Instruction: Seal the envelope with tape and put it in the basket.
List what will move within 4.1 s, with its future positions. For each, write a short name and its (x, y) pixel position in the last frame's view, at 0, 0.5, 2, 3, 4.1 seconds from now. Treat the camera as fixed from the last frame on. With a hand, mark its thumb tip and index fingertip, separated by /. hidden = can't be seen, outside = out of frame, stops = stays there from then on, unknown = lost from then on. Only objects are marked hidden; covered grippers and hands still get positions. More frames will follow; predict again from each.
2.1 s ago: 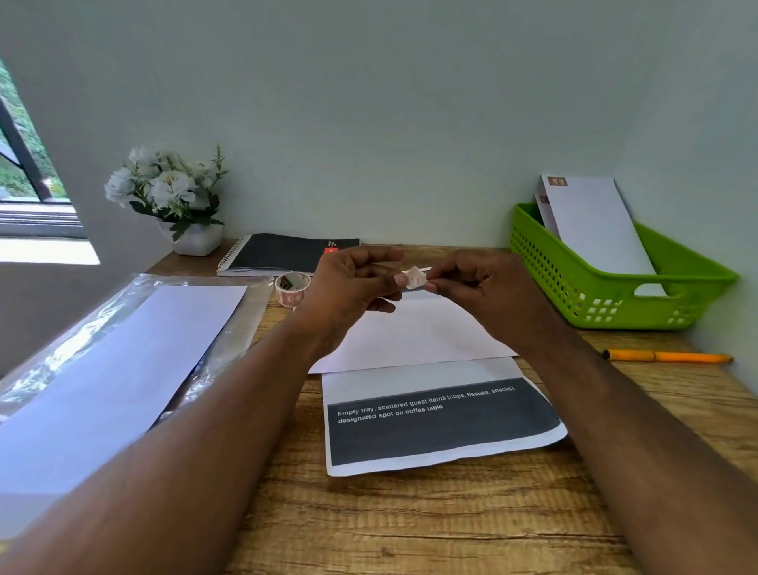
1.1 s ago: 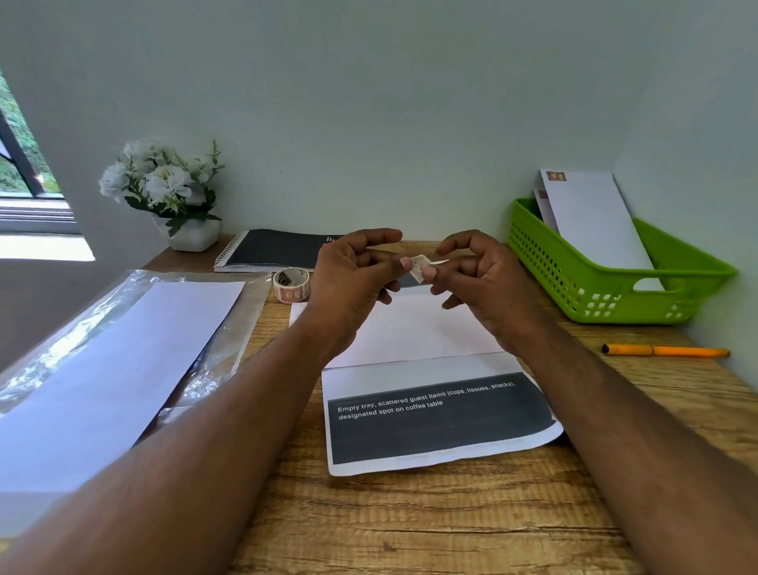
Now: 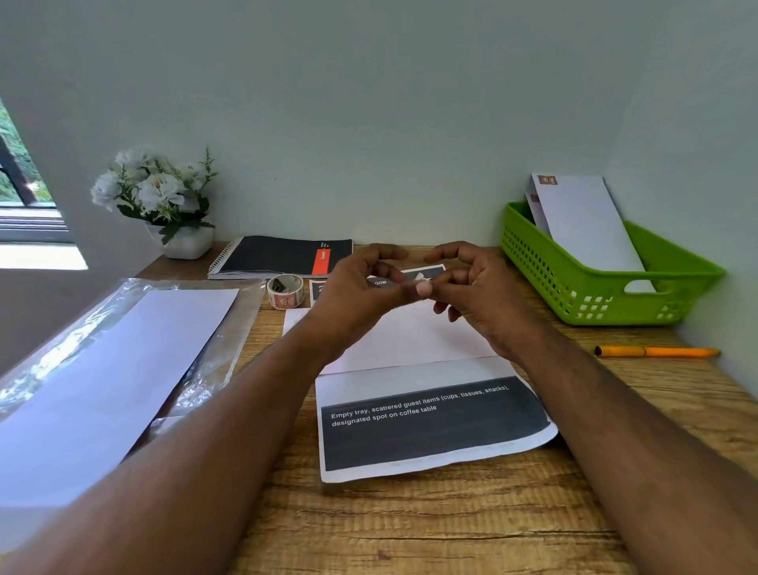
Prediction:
small piece of stamp-patterned tape: (422, 280) (411, 302) (471, 306) stops
long white envelope: (403, 336) (403, 336) (393, 346) stops
left hand: (426, 282)/(408, 260) (408, 290)/(408, 290) (464, 315)/(451, 303) (461, 312)/(468, 296) (461, 312)/(457, 296)
right hand: (417, 286)/(425, 261) (411, 298)/(412, 286) (468, 312)/(482, 305) (479, 303)/(496, 296) (466, 306)/(499, 306)

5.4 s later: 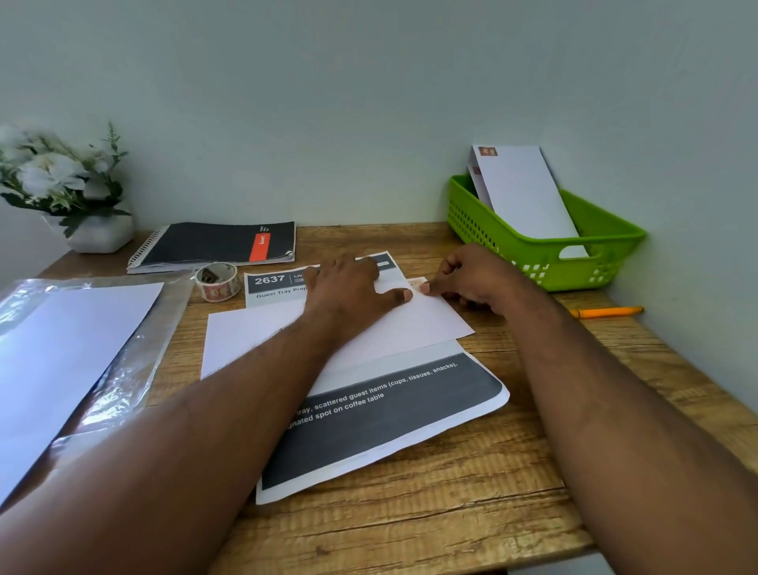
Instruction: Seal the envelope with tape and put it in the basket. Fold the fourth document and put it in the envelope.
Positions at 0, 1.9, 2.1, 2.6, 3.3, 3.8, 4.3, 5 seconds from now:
small piece of stamp-patterned tape: (418, 283) (495, 147) (494, 156) (489, 157) (482, 159) stops
long white envelope: (338, 330) (529, 194) (532, 199) (530, 200) (522, 202) stops
printed paper document: (370, 372) (370, 372) (370, 372) (363, 361) (355, 345) (354, 351) (363, 312) (358, 358)
left hand: (407, 288)/(376, 276) (518, 175)/(523, 180) (532, 191)/(532, 200) (547, 148)/(515, 153) (333, 292)/(329, 273) (342, 295)/(316, 237) (305, 259)/(318, 251) (337, 290)/(333, 267)
right hand: (417, 288)/(437, 286) (568, 207)/(576, 203) (570, 207)/(570, 211) (587, 208)/(572, 217) (363, 280)/(358, 267) (361, 290)/(364, 242) (391, 248)/(386, 243) (360, 296)/(342, 272)

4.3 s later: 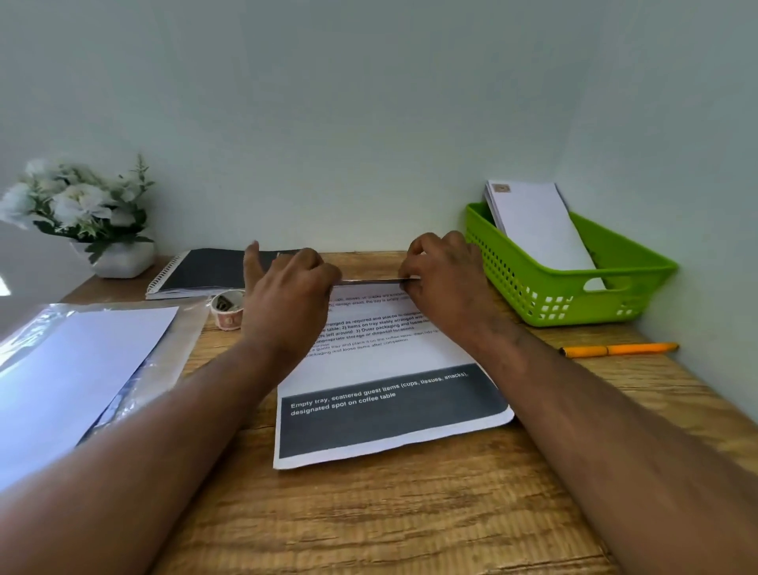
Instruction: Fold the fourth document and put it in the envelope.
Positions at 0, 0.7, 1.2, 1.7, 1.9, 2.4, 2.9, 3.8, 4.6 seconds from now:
printed paper document: (377, 338) (369, 385) (371, 379) (379, 376) (379, 372) (381, 375) (381, 330) (385, 340) (371, 348)
left hand: (320, 287)/(333, 280) (351, 319)/(348, 295) (350, 319)/(347, 294) (357, 321)/(367, 299) (345, 320)/(349, 301) (338, 314)/(329, 300) (335, 271)/(330, 261) (379, 318)/(362, 295) (364, 317)/(358, 291)
right hand: (407, 277)/(402, 272) (375, 325)/(356, 300) (399, 317)/(394, 306) (381, 318)/(383, 294) (386, 315)/(386, 291) (394, 323)/(398, 298) (416, 265)/(411, 264) (426, 310)/(404, 301) (370, 319)/(371, 295)

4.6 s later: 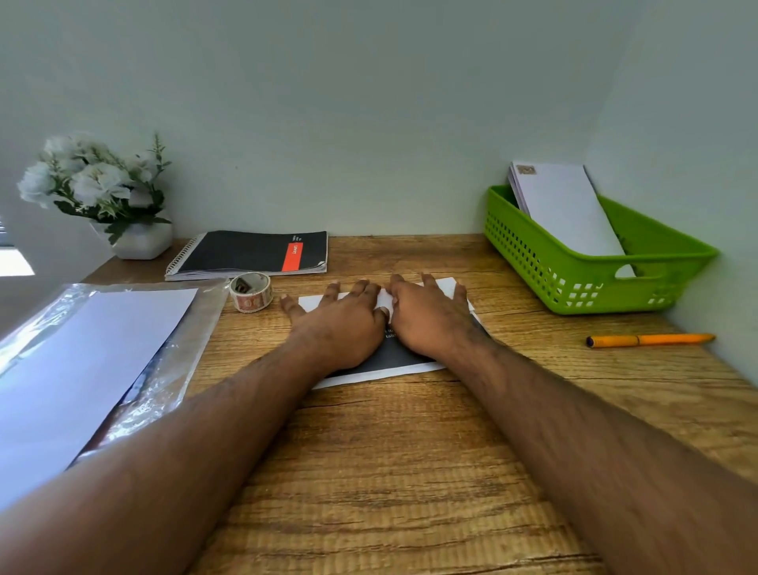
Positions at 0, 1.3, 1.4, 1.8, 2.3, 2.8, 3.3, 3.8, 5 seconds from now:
printed paper document: (388, 333) (376, 332) (376, 332) (379, 338) (388, 311) (381, 310) (384, 311) (354, 309) (397, 314)
left hand: (383, 301)/(376, 275) (329, 314)/(325, 290) (333, 311)/(332, 293) (348, 308)/(339, 294) (355, 324)/(365, 313) (380, 310)/(373, 283) (377, 308)/(372, 281) (413, 307)/(408, 283) (369, 276)/(379, 252)
right hand: (390, 304)/(390, 279) (427, 289)/(444, 266) (417, 291)/(432, 262) (402, 301)/(409, 266) (429, 308)/(413, 300) (388, 294)/(381, 264) (397, 306)/(395, 275) (438, 294)/(447, 270) (449, 248)/(449, 261)

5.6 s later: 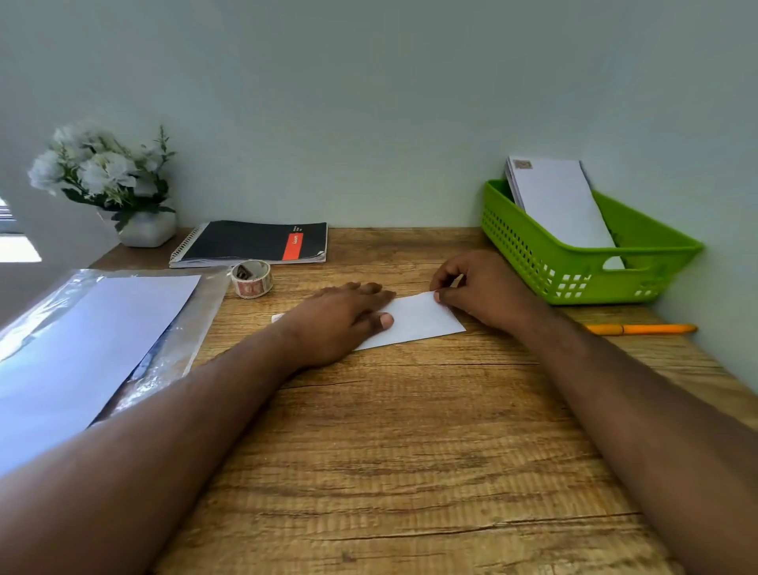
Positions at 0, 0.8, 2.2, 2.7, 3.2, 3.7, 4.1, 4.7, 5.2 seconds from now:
printed paper document: (397, 319) (382, 330) (359, 355) (301, 325) stops
long white envelope: (78, 351) (78, 351) (90, 397) outside (296, 189) (294, 245) (283, 221) (230, 213) (250, 210)
left hand: (389, 313)/(396, 287) (389, 317)/(391, 286) (183, 322)/(145, 284) (80, 299)/(51, 317) (301, 190)/(303, 194) (279, 227)/(273, 215) (253, 187)/(297, 193) (214, 186)/(285, 201) (240, 188)/(294, 196)
right hand: (434, 292)/(429, 290) (399, 308)/(394, 286) (267, 328)/(268, 297) (179, 327)/(183, 301) (340, 255)/(370, 198) (342, 302)/(344, 216) (353, 250)/(355, 220) (304, 258)/(314, 258) (313, 265)/(312, 244)

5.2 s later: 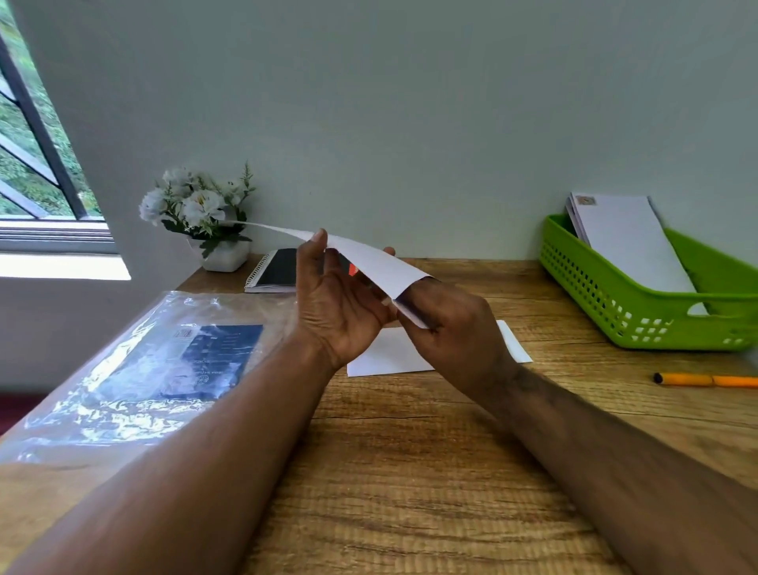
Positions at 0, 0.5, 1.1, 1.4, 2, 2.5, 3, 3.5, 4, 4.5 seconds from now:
printed paper document: (398, 352) (398, 352) (398, 352) (398, 352) (475, 342) (500, 291) (467, 342) (426, 344) (409, 323) (410, 322)
long white envelope: (355, 255) (320, 268) (344, 252) (324, 250) (304, 251) (301, 255) (301, 259) (325, 258) (318, 259) (318, 258)
left hand: (338, 231)/(371, 233) (235, 218)/(309, 220) (326, 225)/(379, 239) (288, 225)/(351, 235) (266, 227)/(322, 232) (263, 229)/(317, 233) (268, 229)/(322, 236) (287, 229)/(346, 237) (278, 228)/(338, 237) (279, 230)/(339, 235)
right hand: (394, 301)/(390, 280) (376, 362)/(371, 304) (355, 389)/(370, 287) (376, 335)/(372, 305) (449, 353)/(459, 309) (498, 280)/(465, 261) (449, 322)/(432, 292) (422, 300)/(457, 303) (426, 299)/(450, 286) (434, 340)/(429, 253)

